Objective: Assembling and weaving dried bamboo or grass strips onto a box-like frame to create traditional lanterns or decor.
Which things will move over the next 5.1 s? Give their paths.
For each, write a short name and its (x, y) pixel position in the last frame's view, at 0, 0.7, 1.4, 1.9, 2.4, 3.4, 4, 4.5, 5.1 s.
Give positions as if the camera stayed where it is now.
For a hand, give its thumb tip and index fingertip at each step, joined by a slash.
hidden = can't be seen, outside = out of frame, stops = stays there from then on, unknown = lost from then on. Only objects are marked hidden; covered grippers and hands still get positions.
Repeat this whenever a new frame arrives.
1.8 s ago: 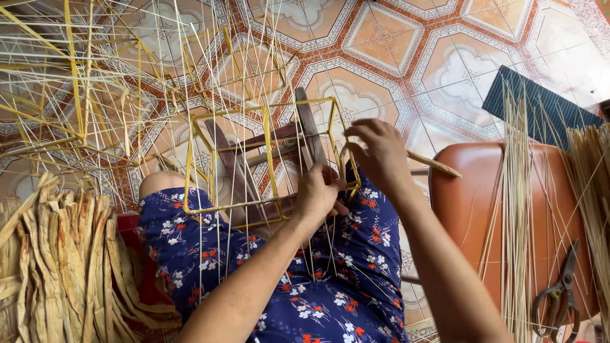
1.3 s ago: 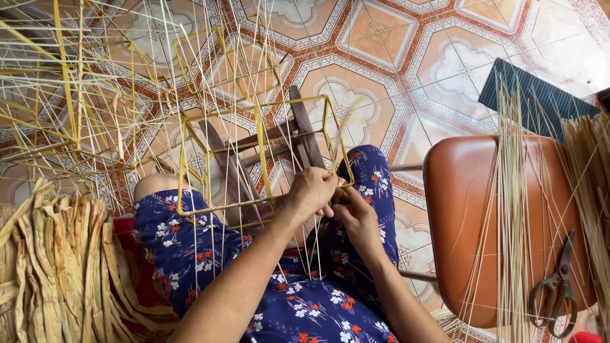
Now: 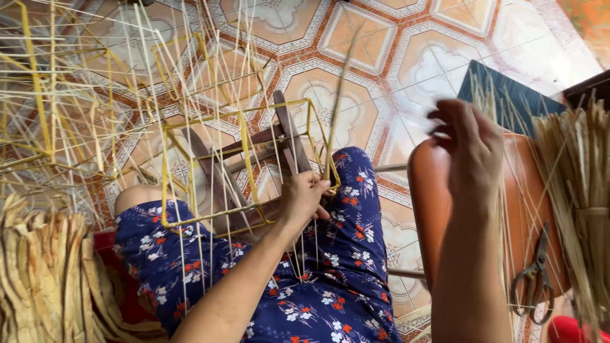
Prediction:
flat dried grass strip: (338, 105) (326, 149) (325, 147) (324, 146) (326, 139) (327, 145) stops
single thin bamboo stick: hidden (489, 209) hidden hidden (448, 91) (499, 208) hidden hidden hidden
single thin bamboo stick: hidden hidden hidden hidden hidden hidden hidden (478, 208) (520, 201)
right hand: (461, 112)/(438, 109) (495, 217)/(490, 212) (571, 231)/(571, 231) (573, 157)/(568, 158) (456, 75)/(447, 74) (507, 203)/(504, 204) (505, 197)/(503, 194) (481, 207)/(489, 208) (522, 206)/(521, 205)

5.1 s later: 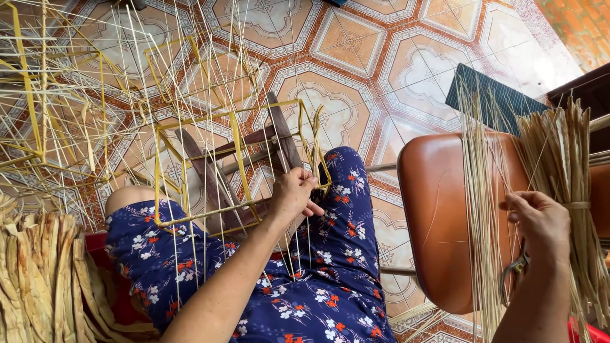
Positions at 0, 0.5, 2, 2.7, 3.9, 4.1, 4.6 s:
flat dried grass strip: (316, 141) (317, 140) (313, 144) (315, 132) (345, 211) (347, 205) (343, 141)
single thin bamboo stick: (507, 193) (513, 200) (312, 131) (318, 159) (301, 163) (304, 162) (298, 163)
left hand: (314, 177)/(313, 180) (314, 177)/(313, 179) (310, 171)/(312, 171) (308, 173)/(308, 169) (317, 172)/(317, 176) (319, 176)/(317, 173) (322, 171)/(319, 170)
right hand: (509, 199)/(508, 198) (530, 201)/(525, 199) (314, 126)/(316, 127) (329, 198)/(322, 195) (341, 195)/(339, 204) (350, 185)/(340, 194) (371, 132)/(346, 141)

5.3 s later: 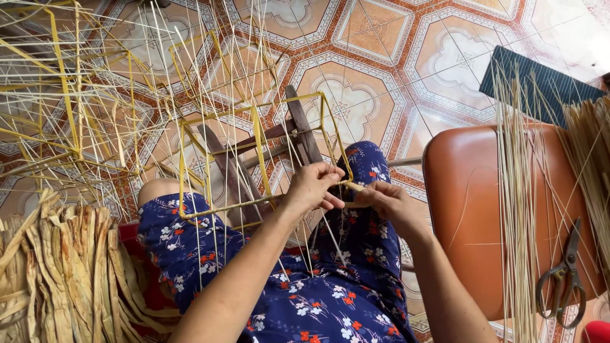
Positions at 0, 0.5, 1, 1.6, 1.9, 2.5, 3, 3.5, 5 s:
flat dried grass strip: (356, 191) (385, 185) (373, 183) (362, 155) (349, 155) (363, 222) (375, 220) (406, 195) (424, 177)
single thin bamboo stick: (310, 176) (319, 165) (315, 164) (319, 171) (319, 169) (317, 171) (320, 170) (325, 174) (324, 174)
left hand: (336, 174)/(341, 174) (344, 184)/(340, 170) (346, 181)/(340, 181) (348, 183)/(346, 183) (346, 181)/(346, 180) (351, 182)/(343, 179) (349, 184)/(344, 180) (349, 182)/(345, 179) (364, 182)/(362, 181)
right hand: (367, 191)/(362, 195) (379, 154)/(366, 168) (400, 154)/(387, 161) (352, 199)/(349, 192) (367, 195)/(368, 199) (360, 195)/(361, 194) (369, 194)/(369, 202) (385, 164)/(374, 171) (410, 167)/(406, 163)

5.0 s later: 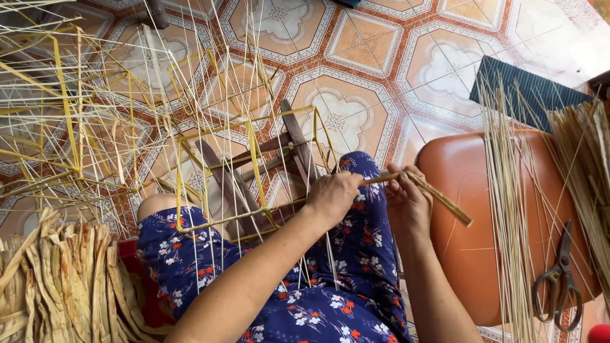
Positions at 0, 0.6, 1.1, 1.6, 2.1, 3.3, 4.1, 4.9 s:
yellow box-shaped wire frame: (258, 170) (258, 169) (260, 166) (259, 168) (258, 170) (255, 171) (254, 171) (251, 182)
flat dried grass strip: (417, 181) (386, 194) (394, 215) (373, 200) (363, 199) (380, 176) (397, 155) (369, 135)
single thin bamboo stick: (319, 181) (317, 180) (320, 180) (318, 184) (319, 185) (316, 185) (313, 186) (316, 200)
left hand: (359, 187)/(357, 187) (368, 180)/(361, 184) (357, 185)/(353, 185) (354, 178)/(354, 179) (357, 186)/(355, 179) (346, 171)/(349, 176) (357, 184)/(354, 185) (348, 175)/(347, 179)
right hand: (403, 171)/(399, 167) (375, 182)/(375, 179) (381, 199)/(381, 203) (370, 218)/(370, 203) (348, 208)/(355, 214) (400, 169)/(398, 165) (443, 140)/(441, 135) (468, 234)/(464, 222)

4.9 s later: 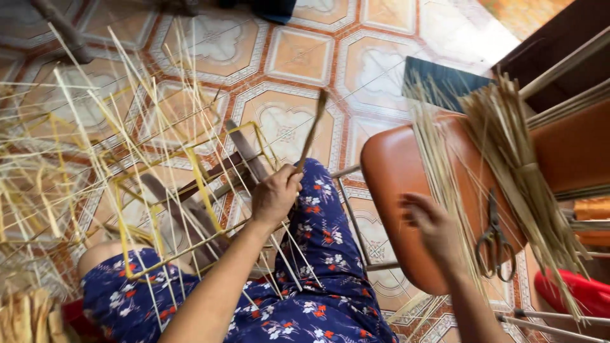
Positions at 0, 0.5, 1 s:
yellow box-shaped wire frame: (202, 198) (218, 195) (212, 200)
dark metal scissors: (494, 235) (500, 239) (554, 293)
right hand: (413, 208)/(408, 198) (496, 257)/(511, 254) (558, 308)/(570, 285)

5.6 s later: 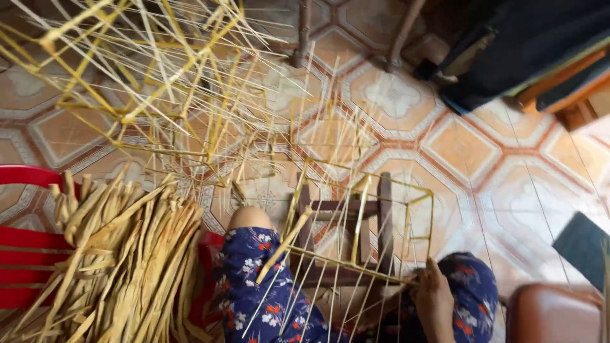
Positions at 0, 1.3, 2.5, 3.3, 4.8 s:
yellow box-shaped wire frame: (360, 229) (341, 231) (355, 228) (381, 240) (361, 240)
bundle of thin bamboo sticks: hidden outside outside outside (425, 225)
right hand: (424, 277)/(431, 263) outside outside outside (403, 267)/(386, 266)

